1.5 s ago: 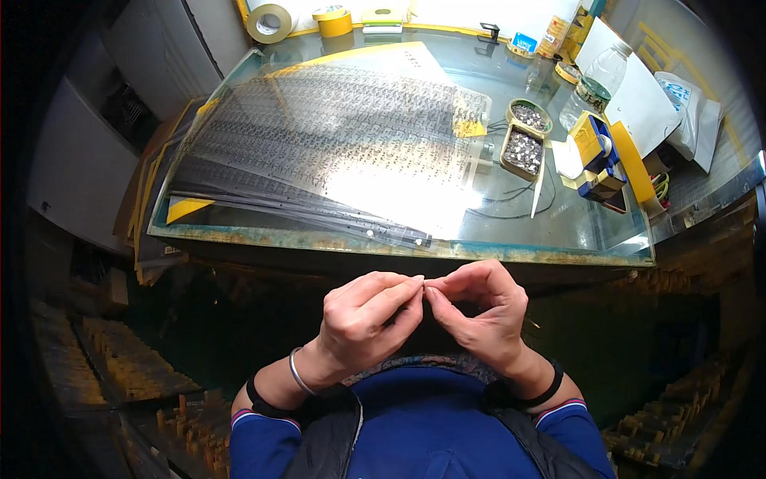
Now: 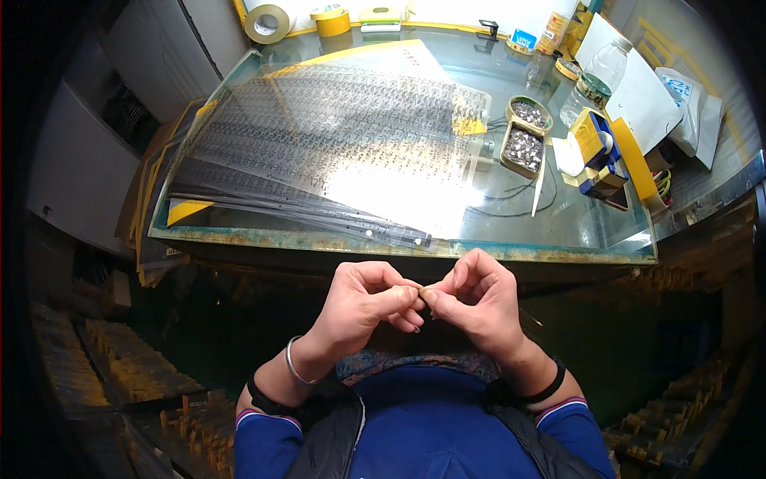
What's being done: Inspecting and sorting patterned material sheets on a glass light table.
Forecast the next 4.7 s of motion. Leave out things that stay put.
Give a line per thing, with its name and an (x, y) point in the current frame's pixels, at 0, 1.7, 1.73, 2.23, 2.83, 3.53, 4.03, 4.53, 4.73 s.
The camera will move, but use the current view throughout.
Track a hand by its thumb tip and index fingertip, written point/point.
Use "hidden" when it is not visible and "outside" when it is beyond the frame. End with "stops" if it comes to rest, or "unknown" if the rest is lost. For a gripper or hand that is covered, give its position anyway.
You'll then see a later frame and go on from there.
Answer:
left hand: (412, 288)/(415, 292) (433, 313)/(434, 315) (434, 313)/(435, 314) (407, 299)/(406, 302) (404, 296)/(402, 299) (424, 306)/(423, 309) (415, 298)/(411, 302) (458, 309)/(459, 313) (450, 313)/(453, 317)
right hand: (431, 295)/(455, 283) (539, 279)/(543, 273) (512, 287)/(516, 280) (635, 286)/(637, 282) (635, 284)/(642, 286) (647, 276)/(650, 273) (645, 289)/(649, 289) (488, 308)/(488, 293) (458, 322)/(455, 305)

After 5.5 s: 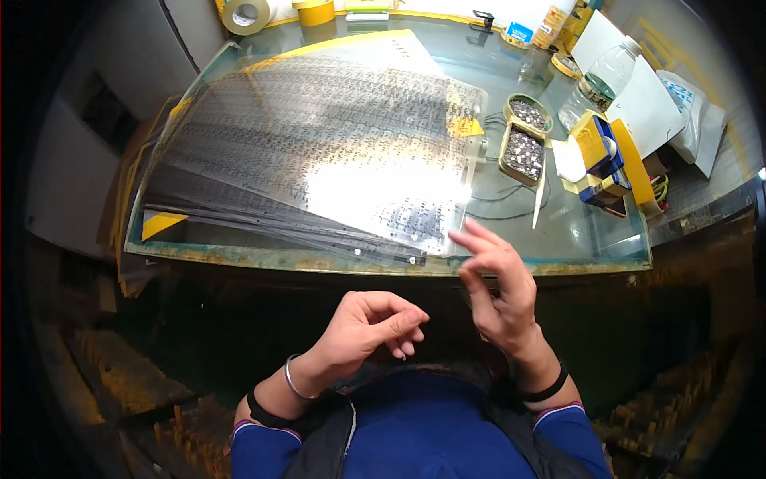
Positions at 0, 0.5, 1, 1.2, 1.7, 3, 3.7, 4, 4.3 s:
stack of patterned transparent film sheets: (317, 153) (321, 167) (322, 167) (320, 167) (320, 169) (321, 143) (316, 143) (309, 130) (300, 133)
left hand: (414, 313)/(423, 318) (394, 289)/(415, 293) (398, 291)/(419, 292) (399, 291)/(419, 292) (398, 288)/(418, 299) (382, 304)/(383, 306) (421, 275)/(453, 231) (431, 241)/(441, 215) (415, 284)/(436, 214)
right hand: (459, 271)/(465, 266) (453, 303)/(459, 297) (441, 313)/(435, 301) (445, 309)/(433, 299) (443, 306)/(434, 295) (594, 306)/(596, 303) (582, 293)/(581, 279) (512, 233)/(508, 217) (486, 208)/(487, 179)

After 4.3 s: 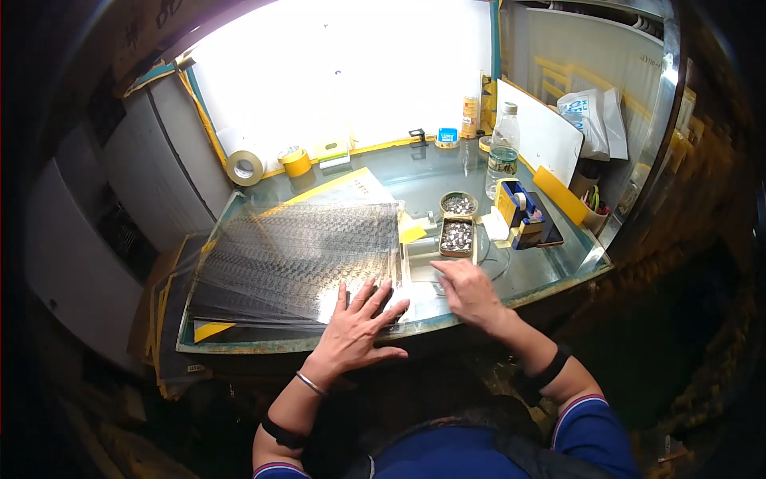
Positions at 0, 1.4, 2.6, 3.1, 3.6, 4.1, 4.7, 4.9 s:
stack of patterned transparent film sheets: (305, 263) (320, 316) (334, 259) (321, 234) (379, 235) (541, 159) (458, 229) (458, 274)
clear plastic sleeve with yellow edges: (345, 190) (345, 190) (345, 190) (345, 190) (345, 190) (295, 255) (251, 291) (232, 292)
left hand: (403, 349)/(403, 297) (209, 367)/(220, 364) (200, 321)/(198, 315) (201, 307)/(200, 310) (221, 272)/(223, 255) (404, 265)/(383, 247) (293, 355)/(270, 347) (303, 354)/(287, 355)
right hand: (443, 284)/(436, 264) (423, 315)/(416, 288) (486, 257)/(494, 231) (476, 254)/(471, 235) (553, 251)/(548, 237) (655, 275)/(640, 275) (628, 285)/(609, 289) (616, 317)/(603, 303)

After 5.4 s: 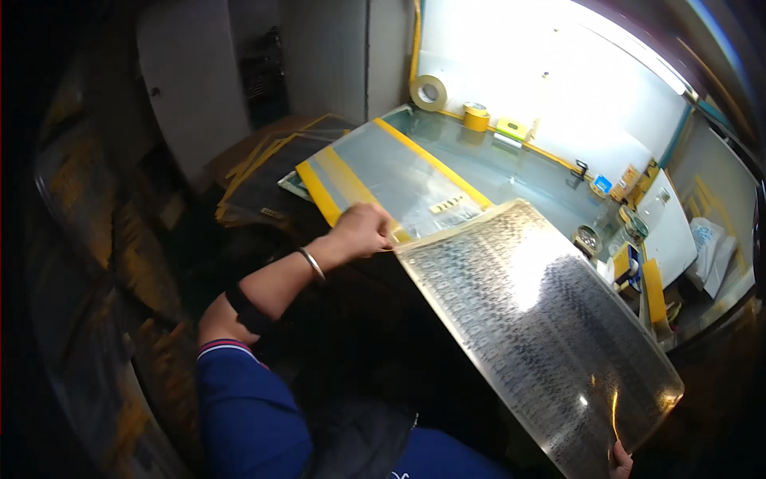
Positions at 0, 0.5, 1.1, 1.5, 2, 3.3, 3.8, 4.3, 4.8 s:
stack of patterned transparent film sheets: (545, 329) (495, 345) (508, 340) (522, 344) (512, 339) hidden hidden hidden hidden
clear plastic sleeve with yellow edges: (385, 182) (388, 182) (376, 183) (387, 183) (393, 188) (393, 209) (443, 216) (485, 230) (484, 219)
left hand: (390, 240)/(378, 236) (381, 221)/(360, 223) (315, 234)/(310, 232) (322, 221)/(320, 219) (382, 232)/(379, 232) (417, 298)/(431, 284) (386, 277)/(395, 254) (355, 190)/(338, 163) (357, 196)/(341, 173)
right hand: (619, 432)/(617, 417) (602, 440)/(600, 426) (573, 420)/(571, 406) (573, 421)/(570, 407) (567, 407)/(566, 395) (540, 300)/(507, 303) (511, 273)/(504, 265) (539, 274)/(544, 272) (519, 257)/(522, 268)

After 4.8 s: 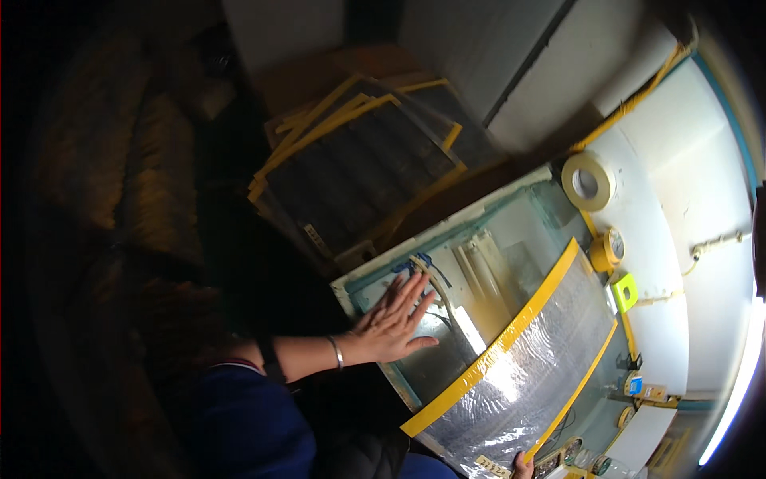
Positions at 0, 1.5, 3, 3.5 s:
clear plastic sleeve with yellow edges: (533, 365) (455, 229) (386, 210) (397, 140)
bundle of yellow-edged sleeves with patterned sheets: (357, 174) (363, 185) (334, 140) (382, 98)
left hand: (434, 344)/(431, 291) (284, 195)/(277, 181) (283, 181)/(288, 178) (279, 201)/(282, 200)
right hand: (520, 443)/(518, 440) (444, 345)/(473, 340) (317, 260)/(313, 258) (345, 219)/(342, 208)

